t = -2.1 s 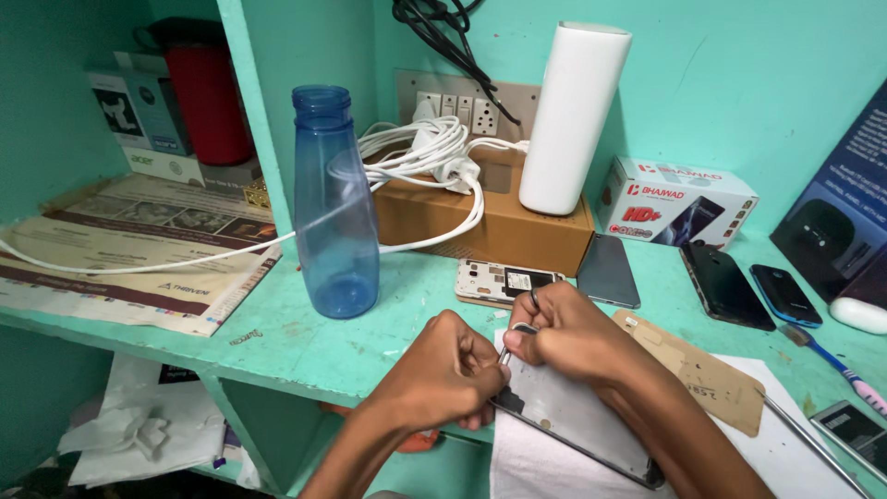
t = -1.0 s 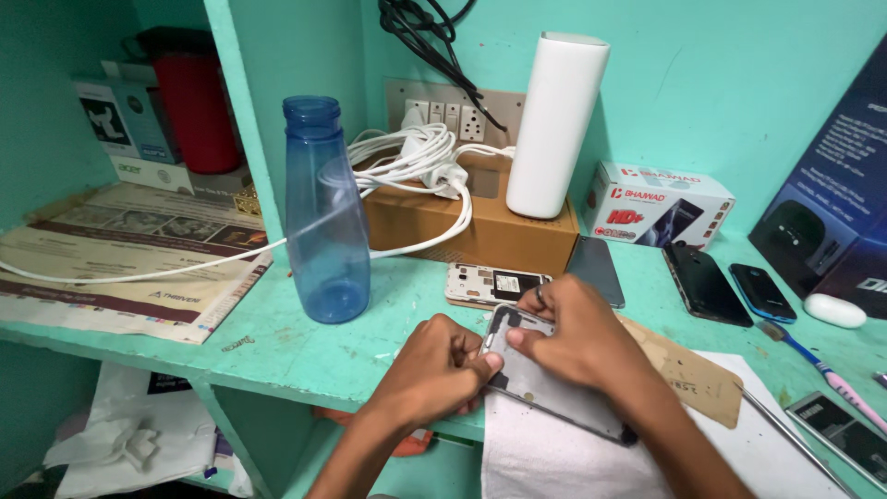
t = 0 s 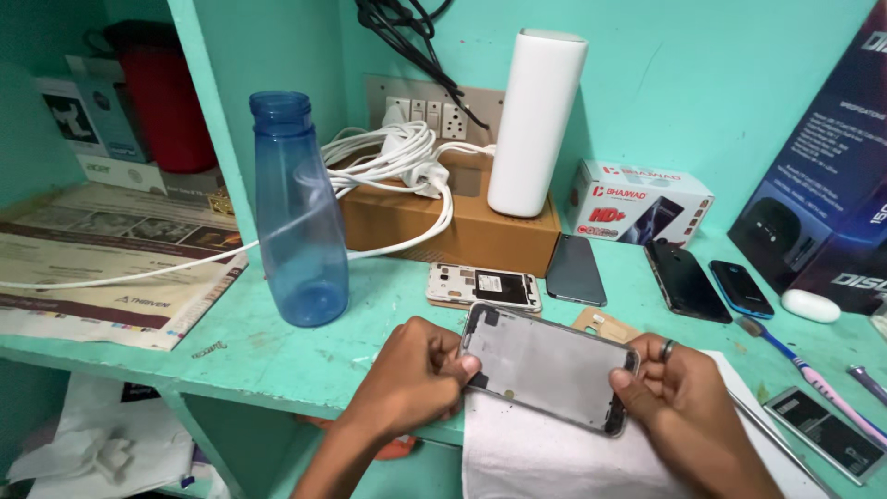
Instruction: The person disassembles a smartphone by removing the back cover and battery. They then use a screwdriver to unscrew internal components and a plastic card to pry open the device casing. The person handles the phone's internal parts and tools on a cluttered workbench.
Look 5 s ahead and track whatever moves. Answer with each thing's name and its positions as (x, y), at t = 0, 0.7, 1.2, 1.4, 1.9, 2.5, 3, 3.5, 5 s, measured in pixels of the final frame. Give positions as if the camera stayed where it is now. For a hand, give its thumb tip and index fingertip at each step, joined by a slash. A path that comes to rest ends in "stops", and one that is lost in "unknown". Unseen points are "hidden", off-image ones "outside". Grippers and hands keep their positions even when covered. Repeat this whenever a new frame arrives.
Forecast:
smartphone chassis with silver frame and white back: (546, 369) (536, 351) (537, 353) (537, 352) (535, 353) (529, 356) (537, 365) (539, 365) (450, 283)
left hand: (475, 362)/(442, 392) (463, 353)/(446, 387) (464, 349)/(446, 384) (462, 351)/(447, 385) (462, 350)/(447, 384) (460, 355)/(443, 388) (464, 357)/(446, 387) (465, 354)/(445, 385) (390, 295)/(402, 332)
right hand: (611, 374)/(617, 367) (607, 373)/(605, 362) (608, 407)/(598, 368) (615, 407)/(602, 376) (615, 414)/(592, 379) (594, 402)/(590, 400) (589, 383)/(587, 381) (581, 382)/(595, 383) (519, 407)/(529, 353)

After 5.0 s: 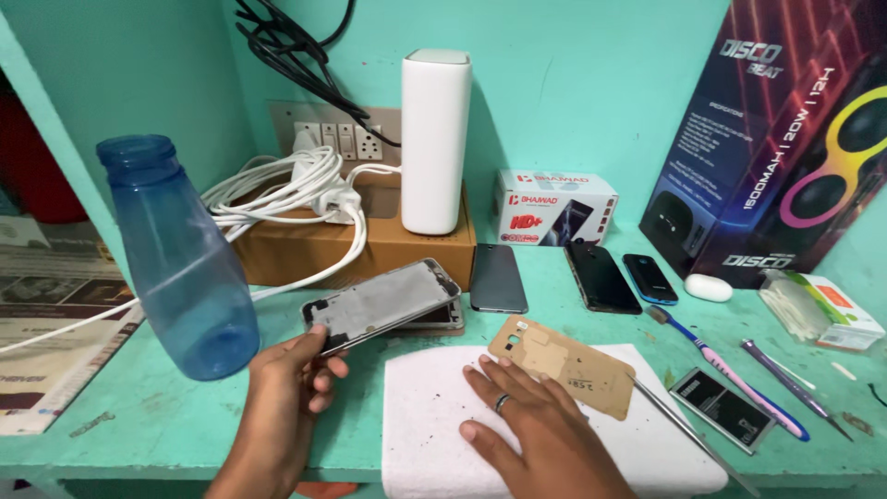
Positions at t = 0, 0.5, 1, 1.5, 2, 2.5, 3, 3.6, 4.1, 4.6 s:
smartphone chassis with silver frame and white back: (383, 305) (386, 304) (385, 303) (387, 308) (426, 331) (436, 340) (444, 343) (460, 416) (464, 405) (495, 444)
left hand: (320, 326)/(336, 363) (323, 325)/(338, 352) (325, 326)/(341, 353) (328, 326)/(344, 355) (370, 355)/(371, 388) (377, 357)/(385, 381) (381, 360)/(387, 380) (384, 391)/(405, 379) (385, 376)/(389, 387) (405, 416)/(406, 412)
right hand: (461, 421)/(468, 364) (492, 407)/(489, 352) (493, 399)/(488, 348) (518, 459)/(502, 418) outside/(520, 455) outside/(526, 464) outside/(531, 462) (536, 464)/(530, 425) (529, 459)/(525, 441) (565, 486)/(578, 475)

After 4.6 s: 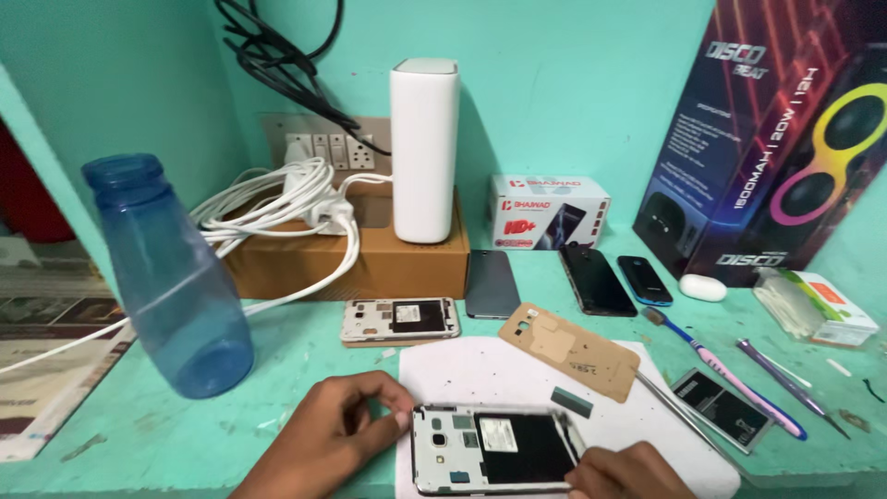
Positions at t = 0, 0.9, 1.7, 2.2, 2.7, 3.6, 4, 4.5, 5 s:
smartphone chassis with silver frame and white back: (496, 450) (548, 435) (575, 412) (525, 399) (527, 406) (524, 412) (528, 409) stops
tiny silver phone button piece: (388, 353) (388, 353) (388, 353) (388, 353) (389, 358) (390, 365) (393, 365) (401, 360) (411, 378)
left hand: (405, 426)/(405, 422) (432, 482)/(413, 420) (426, 447)/(399, 416) (423, 440)/(391, 414) (376, 378)/(394, 346) (386, 367)/(381, 363) (393, 362)/(390, 362) (398, 360)/(398, 360) (421, 380)/(417, 375)
right hand: (567, 490)/(580, 478) (623, 468)/(628, 463) (655, 410)/(667, 414) (603, 440)/(612, 438) (609, 456)/(613, 449) (608, 447)/(621, 447) (616, 451)/(627, 446) (568, 422)/(568, 411) (437, 392)/(431, 369)

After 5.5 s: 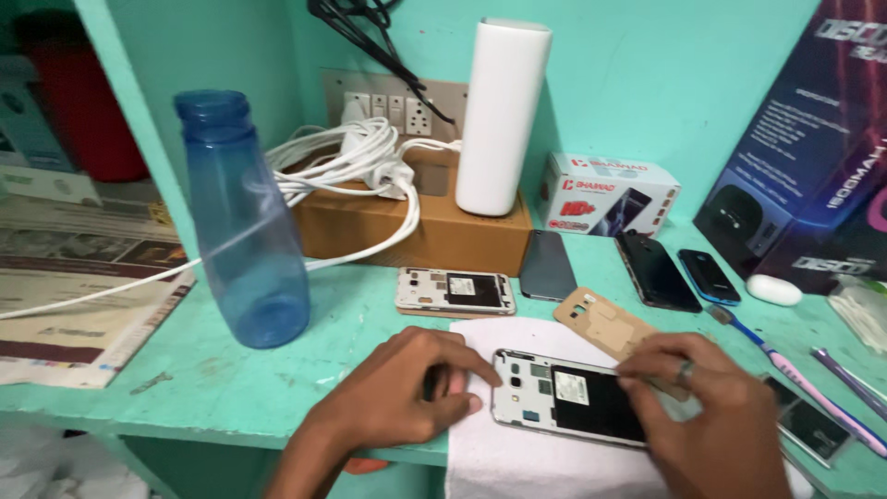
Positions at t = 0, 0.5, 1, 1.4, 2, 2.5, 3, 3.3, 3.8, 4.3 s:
smartphone chassis with silver frame and white back: (575, 398) (574, 401) (574, 402) (566, 399) (557, 393) (556, 391) (554, 391) (555, 391) (565, 392) (570, 394)
tiny silver phone button piece: (577, 366) (675, 380) (667, 396) (597, 421) hidden hidden hidden hidden hidden hidden
right hand: (627, 376)/(625, 362) (677, 389)/(684, 373) (683, 413)/(674, 394) (610, 435)/(606, 421) (540, 429)/(533, 415) (551, 422)/(542, 423) (551, 422)/(546, 418) (549, 419)/(541, 421) (547, 436)/(531, 420) (562, 434)/(550, 404)

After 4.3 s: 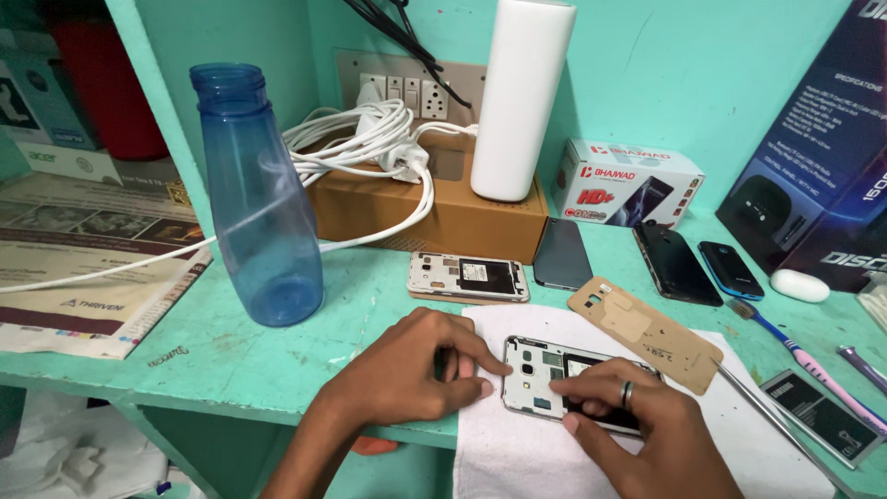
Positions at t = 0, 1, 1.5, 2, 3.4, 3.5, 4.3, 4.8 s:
smartphone chassis with silver frame and white back: (582, 384) (564, 380) stops
right hand: (571, 425)/(560, 394) (551, 404)/(553, 408) (544, 404)/(549, 405) stops

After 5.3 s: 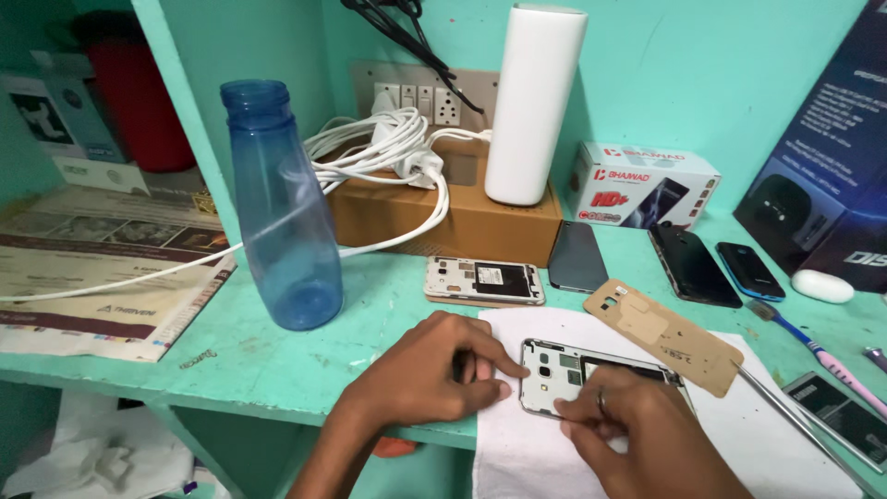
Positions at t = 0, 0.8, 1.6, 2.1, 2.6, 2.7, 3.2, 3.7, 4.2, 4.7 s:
smartphone chassis with silver frame and white back: (596, 384) (604, 391) (598, 389) (582, 397) (558, 402) (556, 401) (556, 400) (555, 401) (571, 399) (586, 400)
purple precision screwdriver: (877, 360) (877, 360) (877, 360) (877, 360) (877, 360) (877, 360) (877, 360) outside outside outside
left hand: (497, 396)/(520, 377) (493, 395)/(515, 377) (493, 395)/(514, 381) (480, 401)/(494, 388) (458, 404)/(472, 381) (458, 406)/(470, 380) (456, 409)/(463, 385) (453, 407)/(465, 379) (471, 410)/(483, 386) (519, 358)/(505, 357)
right hand: (561, 425)/(558, 417) (555, 453)/(556, 405) (552, 462)/(575, 415) (835, 462)/(844, 441) outside outside (843, 452)/(873, 430) outside outside (837, 364)/outside

